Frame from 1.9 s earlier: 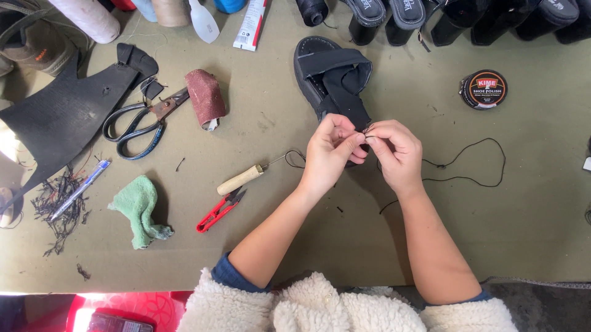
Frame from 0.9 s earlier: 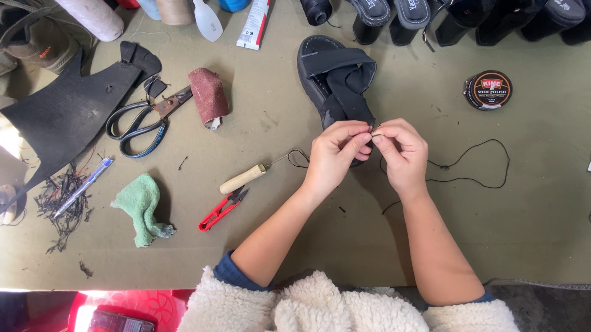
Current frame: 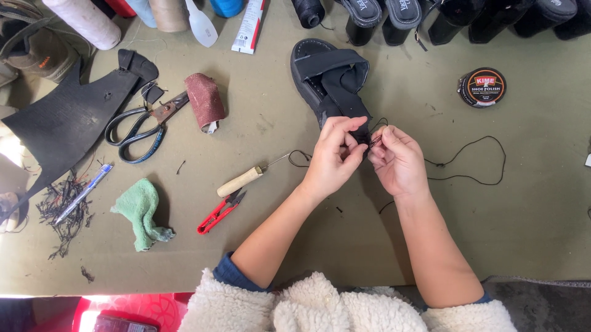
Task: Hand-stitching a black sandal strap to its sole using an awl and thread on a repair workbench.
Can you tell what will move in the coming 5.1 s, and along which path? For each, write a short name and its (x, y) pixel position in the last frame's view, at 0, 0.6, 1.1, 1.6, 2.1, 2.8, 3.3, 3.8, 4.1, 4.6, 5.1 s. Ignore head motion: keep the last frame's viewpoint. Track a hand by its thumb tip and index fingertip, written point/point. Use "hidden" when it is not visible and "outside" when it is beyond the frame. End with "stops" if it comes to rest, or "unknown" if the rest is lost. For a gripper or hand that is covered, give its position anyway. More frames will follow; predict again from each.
black thread: (375, 139) (374, 137) (372, 137) (383, 148) (380, 146) (381, 138) (382, 136) (374, 139) (374, 136) (377, 133) (380, 138)
left hand: (359, 145)/(362, 121) (366, 145)/(370, 139) (359, 143)/(366, 139) (374, 148)/(380, 150) (375, 142)/(375, 134) (362, 146)/(365, 134) (362, 143)/(360, 147) (352, 135)/(351, 142) (354, 138)/(353, 135) (372, 141)/(374, 124) (374, 145)/(379, 131)
right hand: (385, 128)/(379, 133) (375, 138)/(372, 144) (377, 138)/(373, 142) (383, 149)/(385, 157) (381, 143)/(379, 148) (390, 134)/(388, 141) (394, 136)/(394, 144) (387, 145)/(386, 148) (393, 134)/(391, 136) (393, 129)/(389, 133) (385, 133)/(381, 135)

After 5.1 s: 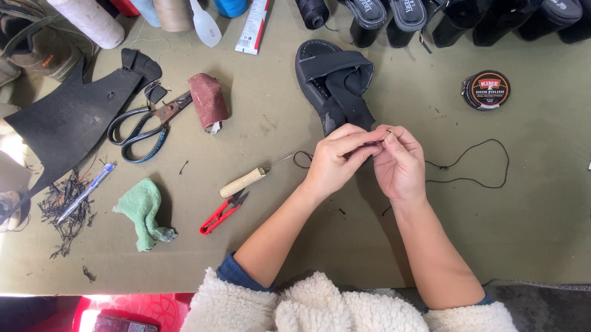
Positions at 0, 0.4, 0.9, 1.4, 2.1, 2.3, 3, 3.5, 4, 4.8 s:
left hand: (377, 147)/(382, 133) (374, 148)/(381, 138) (370, 140)/(367, 141) (359, 137)/(359, 158) (369, 140)/(375, 133) (368, 146)/(367, 148) (361, 135)/(356, 157) (366, 140)/(371, 133) (371, 150)/(370, 136) (372, 154)/(374, 152)

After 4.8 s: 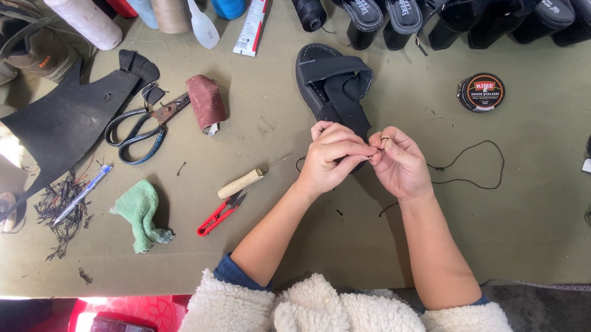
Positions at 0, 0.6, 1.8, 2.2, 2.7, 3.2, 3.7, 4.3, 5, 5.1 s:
black thread: (380, 148) (378, 149) (390, 141) (392, 141) (386, 141) (387, 140) (378, 138) stops
left hand: (370, 155)/(372, 153) (371, 154)/(370, 152) (385, 137)/(383, 141) (389, 140)/(387, 143) (387, 140)/(380, 138) (383, 143)/(386, 140) (370, 141)/(372, 142) (373, 146)/(376, 146) (372, 140)/(376, 143) (372, 139)/(377, 141)

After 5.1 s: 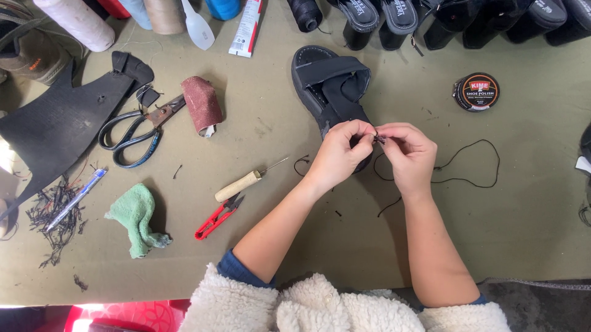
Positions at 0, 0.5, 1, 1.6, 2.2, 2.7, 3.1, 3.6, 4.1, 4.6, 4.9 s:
black thread: (379, 139) (377, 135) (382, 135) (386, 136) (382, 139) (381, 140) (383, 139) (383, 142) (391, 141) (377, 136) (385, 139)
left hand: (371, 138)/(375, 140) (372, 137)/(374, 138) (379, 143)/(378, 131) (377, 140)/(379, 136) (375, 140)/(377, 138) (370, 138)/(373, 140) (369, 138)/(372, 138) (371, 141)/(375, 142) (372, 140)/(379, 149) (367, 134)/(374, 144) (372, 142)/(376, 153)
right hand: (380, 136)/(380, 134) (380, 132)/(380, 133) (394, 128)/(392, 130) (401, 132)/(406, 132) (384, 141)/(400, 114) (385, 143)/(393, 119) (393, 140)/(400, 114) (392, 136)/(397, 114) (407, 128)/(419, 120) (369, 141)/(376, 130) (399, 128)/(403, 135)

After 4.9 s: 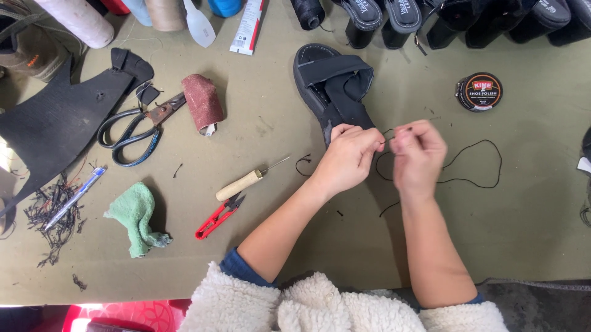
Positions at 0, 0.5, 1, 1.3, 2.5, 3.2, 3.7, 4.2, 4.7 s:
right hand: (402, 127)/(406, 134) (381, 138)/(382, 128) (418, 119)/(419, 126) (443, 113)/(416, 112) (407, 125)/(403, 132) (394, 134)/(383, 124) (395, 139)/(389, 137) (409, 122)/(407, 131) (440, 113)/(429, 121)

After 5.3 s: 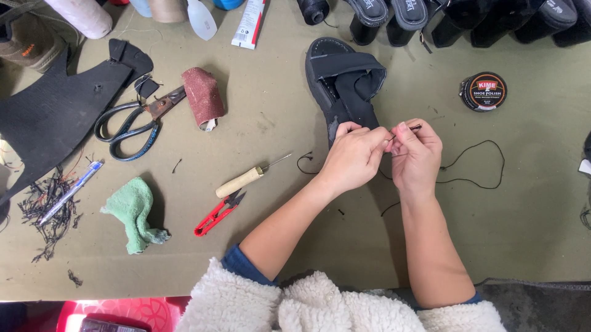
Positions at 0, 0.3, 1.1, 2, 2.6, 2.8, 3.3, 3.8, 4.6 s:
black sandal: (346, 96) (347, 96) (370, 105) (367, 104) (371, 108) stops
black thread: (395, 136) (389, 135) (378, 151) (378, 142) (385, 135) (395, 134) (404, 136) (392, 149) (383, 153)
red thread snips: (219, 214) (219, 214) (219, 214) (219, 214) (219, 214) (219, 214) (232, 208) (379, 192) (384, 162)
wooden-handled awl: (248, 177) (248, 177) (248, 177) (248, 177) (248, 177) (248, 177) (247, 178) (273, 203) (295, 222)
left hand: (385, 143)/(384, 154) (383, 141)/(384, 152) (369, 146)/(372, 162) (365, 139)/(371, 155) (362, 135)/(372, 139) (300, 168)/(302, 135) (225, 230)/(217, 204) (375, 195)/(385, 211) (385, 168)/(392, 184)
right hand: (400, 123)/(399, 133) (408, 114)/(395, 130) (382, 143)/(389, 161) (388, 134)/(387, 156) (403, 136)/(398, 149) (416, 134)/(409, 147) (424, 139)/(419, 153) (411, 153)/(408, 164) (401, 156)/(402, 169)

